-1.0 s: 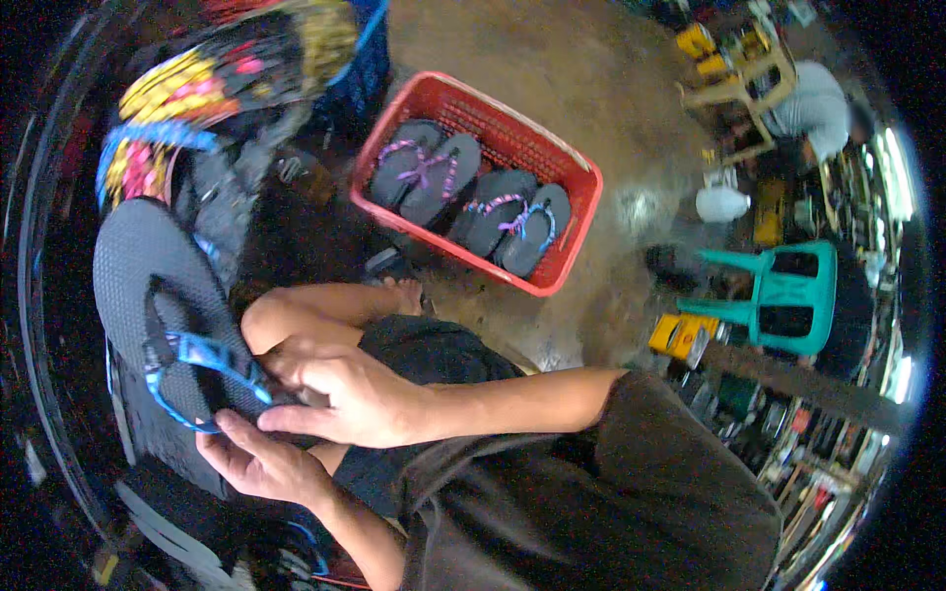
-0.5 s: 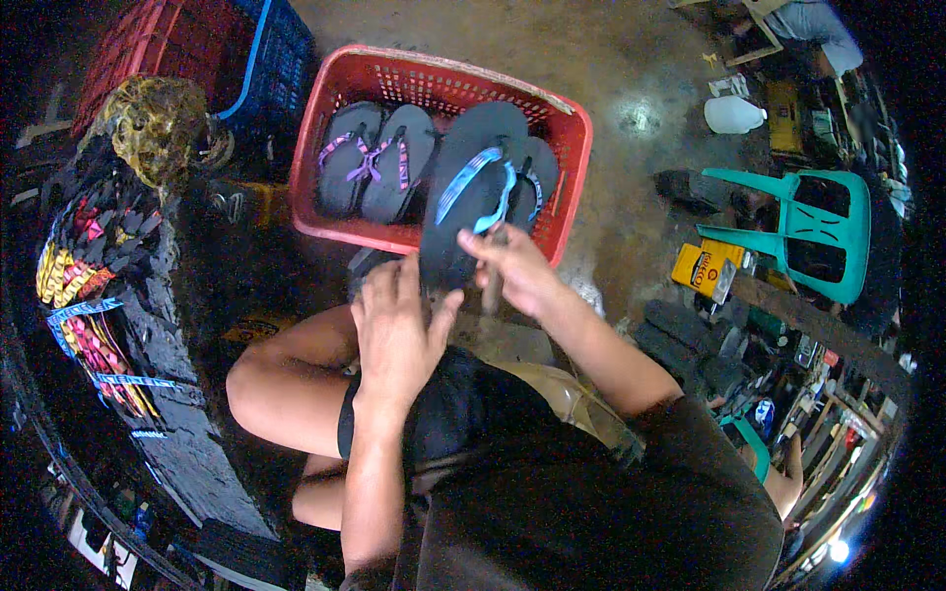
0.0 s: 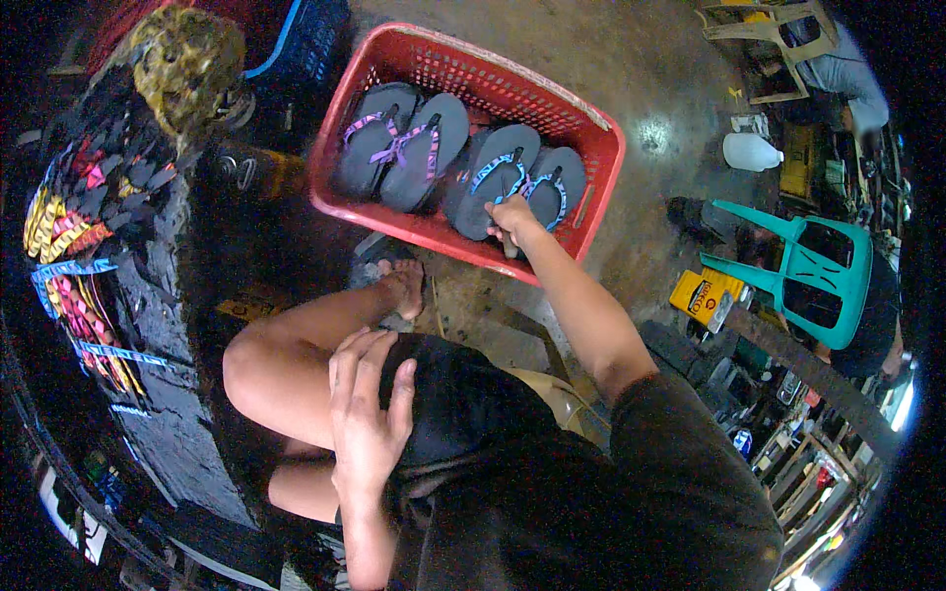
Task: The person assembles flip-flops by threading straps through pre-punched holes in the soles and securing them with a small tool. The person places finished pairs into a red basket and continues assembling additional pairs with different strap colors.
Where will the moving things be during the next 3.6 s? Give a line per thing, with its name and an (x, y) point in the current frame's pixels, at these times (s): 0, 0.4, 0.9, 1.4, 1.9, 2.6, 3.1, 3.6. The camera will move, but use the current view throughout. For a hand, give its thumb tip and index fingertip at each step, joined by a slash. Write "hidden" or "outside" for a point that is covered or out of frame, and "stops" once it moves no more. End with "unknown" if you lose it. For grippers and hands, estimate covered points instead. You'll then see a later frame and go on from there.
black flip-flop with blue strap: (495, 180) (500, 180) (475, 249) stops
blue patterned strap: (74, 269) (74, 269) (74, 269) (39, 317) (138, 506) (288, 518) (336, 540) (326, 552)
black rubber sole: hidden hidden (213, 564) (200, 563) (199, 577) (319, 554) (308, 545) (312, 566)
small awl tool: (508, 244) hidden hidden hidden (118, 540) (306, 557) (292, 552) (234, 549)
left hand: (410, 369)/(392, 338) (397, 399)/(377, 372) (351, 464)/(326, 444) (202, 550)/(198, 566) (209, 566)/outside (253, 525)/(245, 509) (281, 531)/(242, 509) (286, 542)/(239, 533)
right hand: (483, 205)/(491, 213) (493, 208)/(502, 218) (136, 339)/(125, 304) (41, 368)/(51, 347) (143, 542)/(144, 523) (281, 543)/(257, 540) (307, 549)/(286, 544) (257, 552)/(245, 542)

